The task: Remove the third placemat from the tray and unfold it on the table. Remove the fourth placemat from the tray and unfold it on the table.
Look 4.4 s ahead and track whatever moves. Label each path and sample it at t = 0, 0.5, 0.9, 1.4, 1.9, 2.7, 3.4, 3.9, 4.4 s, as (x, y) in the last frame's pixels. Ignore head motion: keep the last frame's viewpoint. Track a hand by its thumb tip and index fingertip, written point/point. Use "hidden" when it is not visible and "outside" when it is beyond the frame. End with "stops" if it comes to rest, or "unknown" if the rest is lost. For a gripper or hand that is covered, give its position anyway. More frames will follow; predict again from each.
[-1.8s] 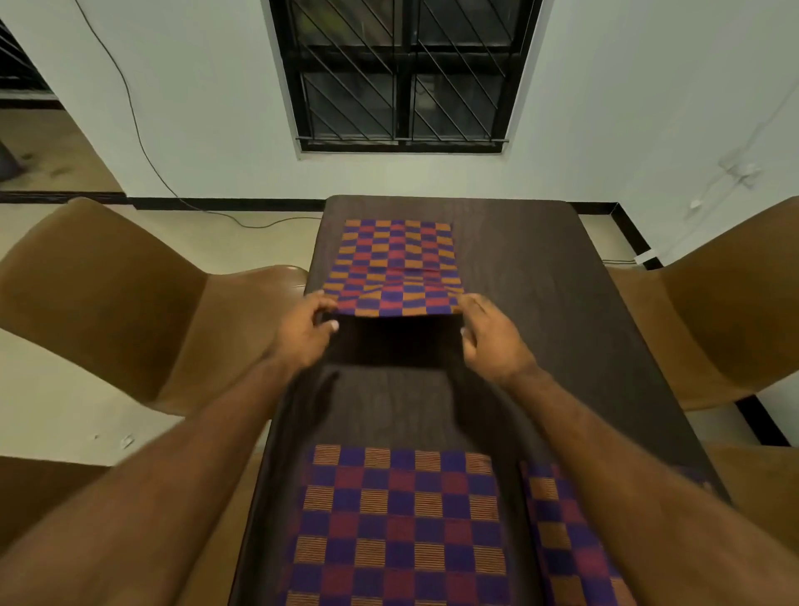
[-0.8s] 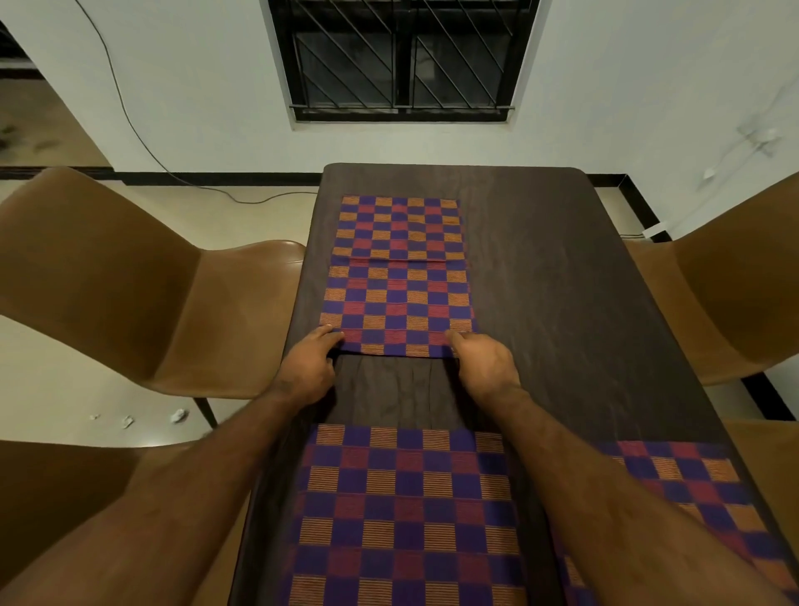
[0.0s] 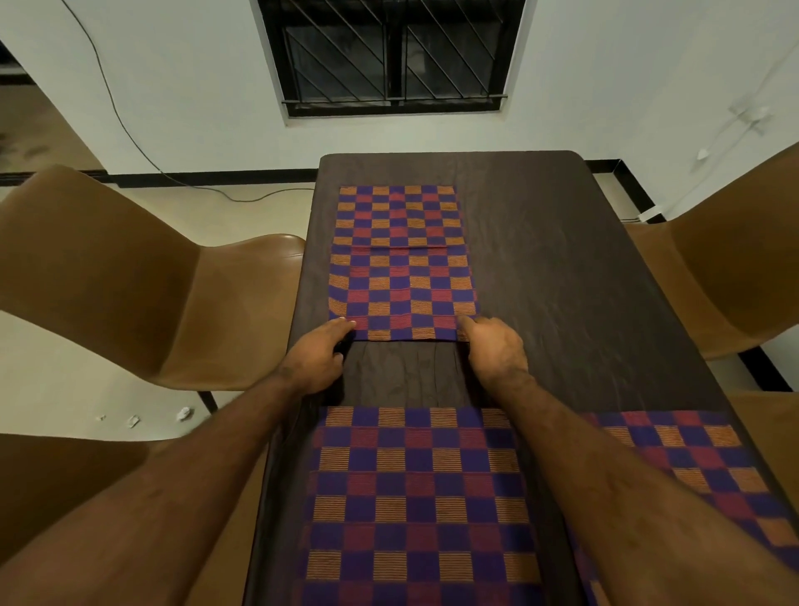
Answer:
left hand: (341, 356)/(353, 321) (385, 348)/(369, 296) (558, 427)/(526, 343) outside unknown
right hand: (458, 347)/(462, 321) (480, 373)/(491, 328) (642, 476)/(691, 415) outside unknown

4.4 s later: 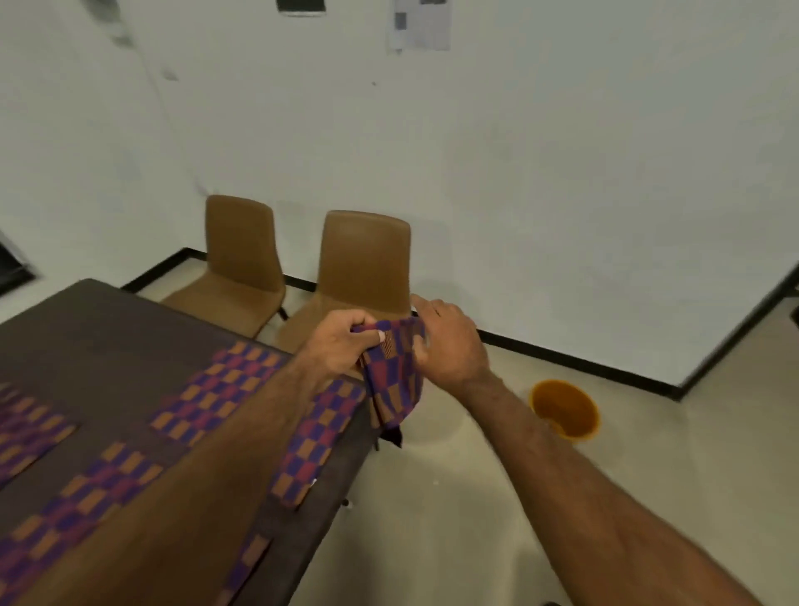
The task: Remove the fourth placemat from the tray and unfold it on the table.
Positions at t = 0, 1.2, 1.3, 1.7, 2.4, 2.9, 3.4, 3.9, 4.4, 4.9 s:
purple and orange checkered placemat: (392, 369) (191, 349) (189, 347) (218, 359) (217, 386) (216, 385) (210, 387) (161, 358) outside (75, 318)
left hand: (378, 336)/(376, 340) (169, 339)/(150, 319) (176, 352)/(156, 329) (150, 378)/(154, 366) (219, 404)/(211, 404) (219, 424)/(218, 427) (155, 392)/(154, 399) (28, 339)/(32, 342) outside (62, 367)/(64, 359)
right hand: (414, 336)/(411, 296) (214, 305)/(214, 274) (212, 307)/(211, 276) (233, 302)/(228, 284) (249, 379)/(232, 371) (251, 398)/(237, 390) (236, 335)/(238, 338) (142, 274)/(143, 278) (48, 173)/(36, 176) (161, 312)/(140, 310)

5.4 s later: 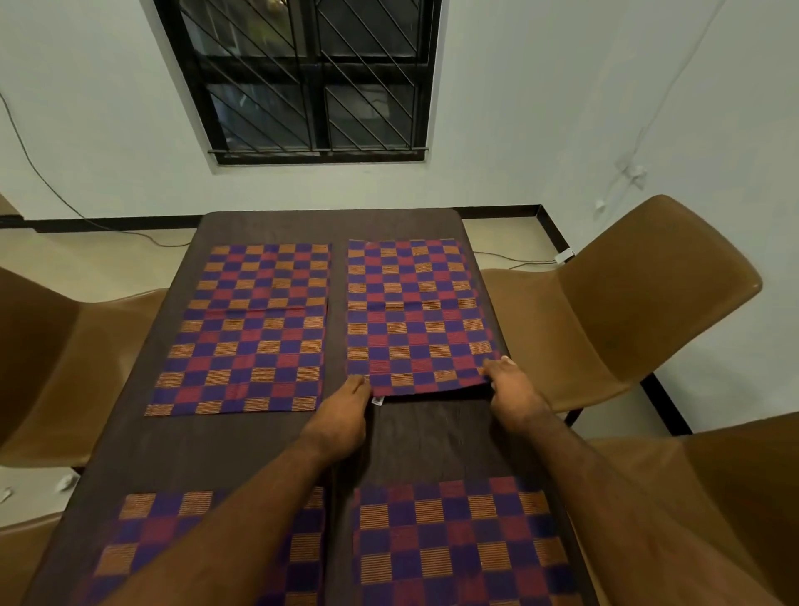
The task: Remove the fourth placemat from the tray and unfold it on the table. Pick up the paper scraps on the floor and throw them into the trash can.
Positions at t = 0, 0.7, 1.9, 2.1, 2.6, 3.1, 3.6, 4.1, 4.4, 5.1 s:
left hand: (364, 410)/(377, 382) (365, 433)/(371, 392) (209, 436)/(186, 344) (183, 479)/(165, 377) (211, 584)/(201, 441) outside outside outside outside unknown
right hand: (490, 386)/(479, 373) (488, 419)/(480, 374) (418, 491)/(458, 416) (429, 571)/(478, 484) outside outside outside outside outside outside

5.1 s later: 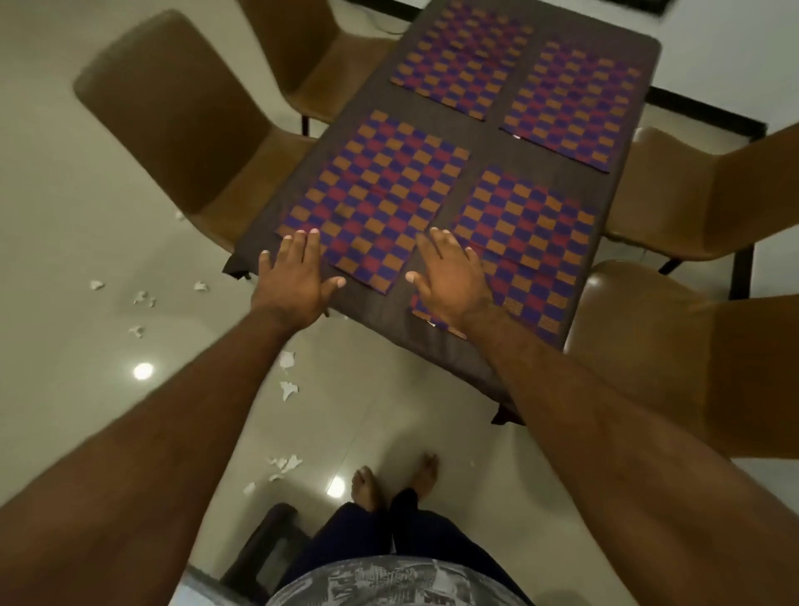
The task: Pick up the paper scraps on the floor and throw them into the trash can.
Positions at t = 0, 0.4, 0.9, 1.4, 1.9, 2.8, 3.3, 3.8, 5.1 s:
left hand: (337, 280)/(306, 239) (290, 359)/(251, 329) (307, 460)/(268, 447) (334, 452)/(302, 441) (390, 457)/(369, 439) (401, 461)/(385, 443) (397, 469)/(381, 452) (402, 469)/(385, 452) (373, 480)/(377, 484)
right hand: (409, 277)/(419, 241) (346, 340)/(346, 301) (360, 419)/(353, 390) (360, 434)/(355, 409) (418, 449)/(417, 428) (470, 465)/(466, 452) (467, 459)/(462, 451) (461, 463)/(461, 450) (376, 473)/(372, 460)

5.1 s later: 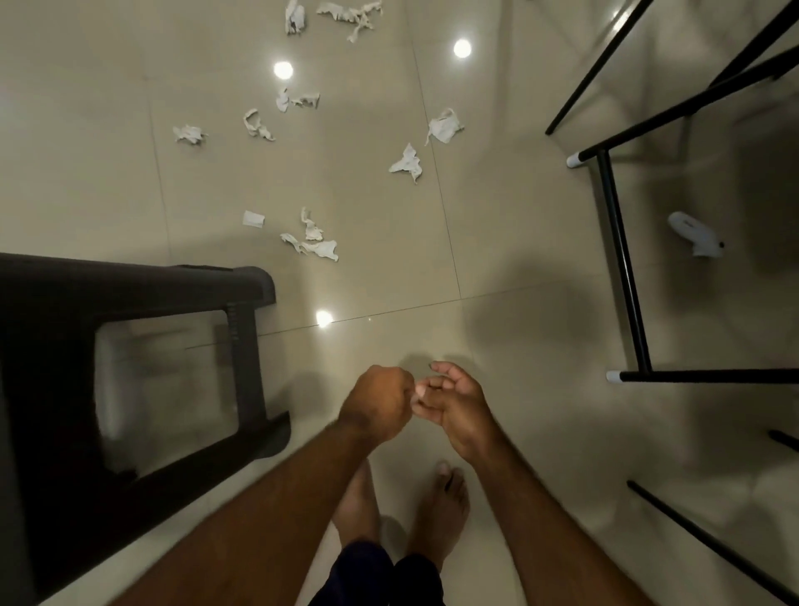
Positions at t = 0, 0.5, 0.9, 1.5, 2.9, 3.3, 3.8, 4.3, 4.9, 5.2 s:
clump of torn white paper scraps: (311, 240) (311, 240) (311, 240) (294, 241) hidden hidden hidden hidden hidden hidden
wide crumpled white paper scrap: (444, 125) (444, 125) (444, 125) (444, 125) (444, 125) (444, 125) (430, 137) (372, 142) hidden hidden
left hand: (408, 395)/(405, 406) (343, 307)/(346, 320) (294, 262)/(300, 265) (265, 265)/(273, 266) (306, 194)/(312, 189) (319, 187)/(325, 183) (327, 187)/(333, 188) (346, 167)/(357, 155) (284, 128)/(300, 125) (223, 143)/(229, 135)
right hand: (420, 392)/(429, 368) (373, 305)/(381, 293) (346, 250)/(337, 239) (321, 245)/(303, 232) (410, 177)/(391, 158) (425, 166)/(417, 160) (430, 133)/(430, 133) (380, 138)/(366, 117) (288, 122)/(266, 73) (277, 132)/(255, 124)

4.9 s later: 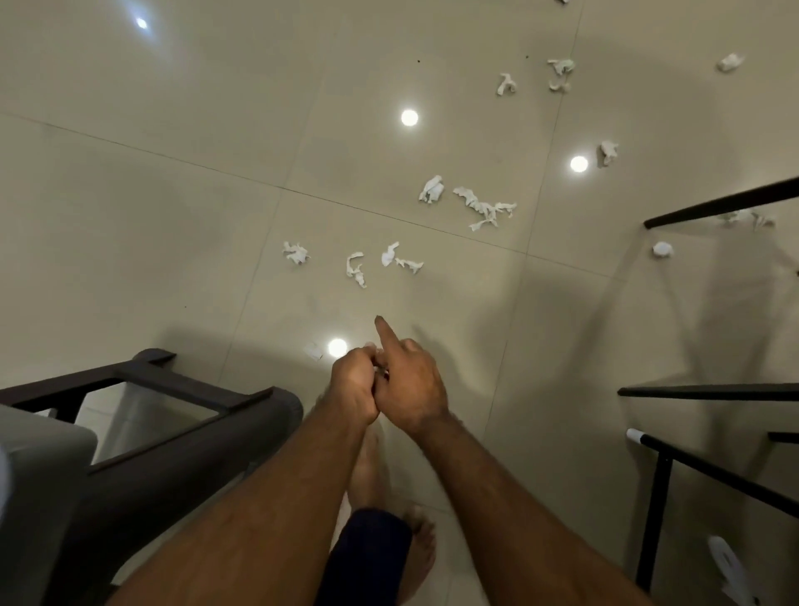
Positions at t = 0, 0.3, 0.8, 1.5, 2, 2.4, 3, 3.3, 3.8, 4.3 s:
clump of torn white paper scraps: hidden hidden (285, 309) (273, 304) (267, 299) (286, 298) (301, 299) (297, 303) (292, 304) hidden
left hand: (373, 347)/(388, 354) (316, 323)/(324, 326) (281, 298)/(290, 300) (267, 299)/(272, 297) (261, 295)/(269, 294) (282, 296)/(288, 294) (297, 295)/(301, 294) (293, 298)/(298, 296) (287, 300)/(294, 299) (279, 296)/(285, 294)
right hand: (377, 371)/(378, 317) (364, 356)/(349, 332) (327, 368)/(311, 353) (335, 308)/(326, 306) (306, 271)/(296, 272) (343, 270)/(337, 277) (414, 276)/(399, 275) (406, 278)/(392, 276) (360, 280)/(343, 275) (363, 293)/(357, 300)

